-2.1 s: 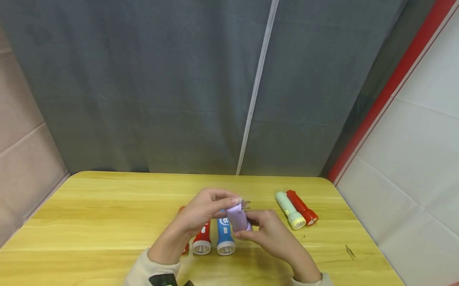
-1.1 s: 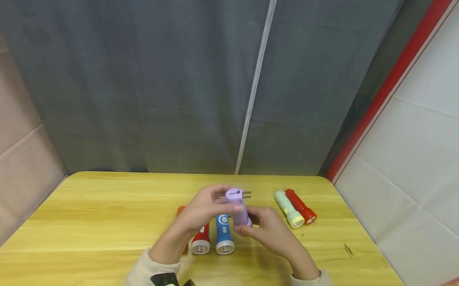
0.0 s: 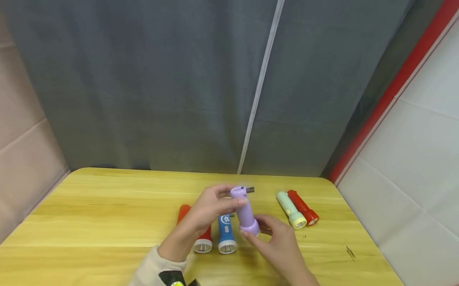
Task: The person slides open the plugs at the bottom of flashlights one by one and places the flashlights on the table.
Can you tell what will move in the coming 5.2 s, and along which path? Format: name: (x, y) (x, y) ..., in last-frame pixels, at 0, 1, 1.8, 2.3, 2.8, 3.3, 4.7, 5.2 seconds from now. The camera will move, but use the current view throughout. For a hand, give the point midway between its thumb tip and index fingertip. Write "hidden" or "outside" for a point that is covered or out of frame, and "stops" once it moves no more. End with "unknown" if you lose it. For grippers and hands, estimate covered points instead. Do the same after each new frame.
purple flashlight: (245, 212) (245, 216) (246, 219) (247, 223) (246, 225) (248, 226) (248, 232) (248, 232)
left hand: (243, 197) (244, 200) (245, 219) (243, 222) (246, 224) (246, 224) (244, 225) (240, 221)
right hand: (245, 228) (240, 230) (244, 237) (244, 242) (244, 244) (248, 246) (249, 247) (245, 249)

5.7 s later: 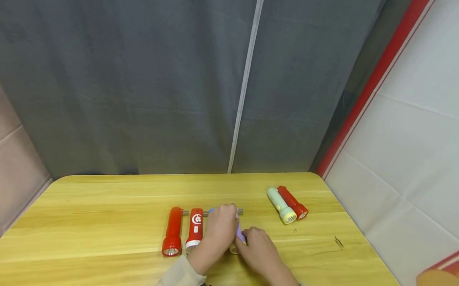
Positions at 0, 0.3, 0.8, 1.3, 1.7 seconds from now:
left hand: (233, 220) (234, 221) (238, 214) (243, 208) (251, 195)
right hand: (239, 246) (240, 247) (237, 244) (238, 240) (247, 223)

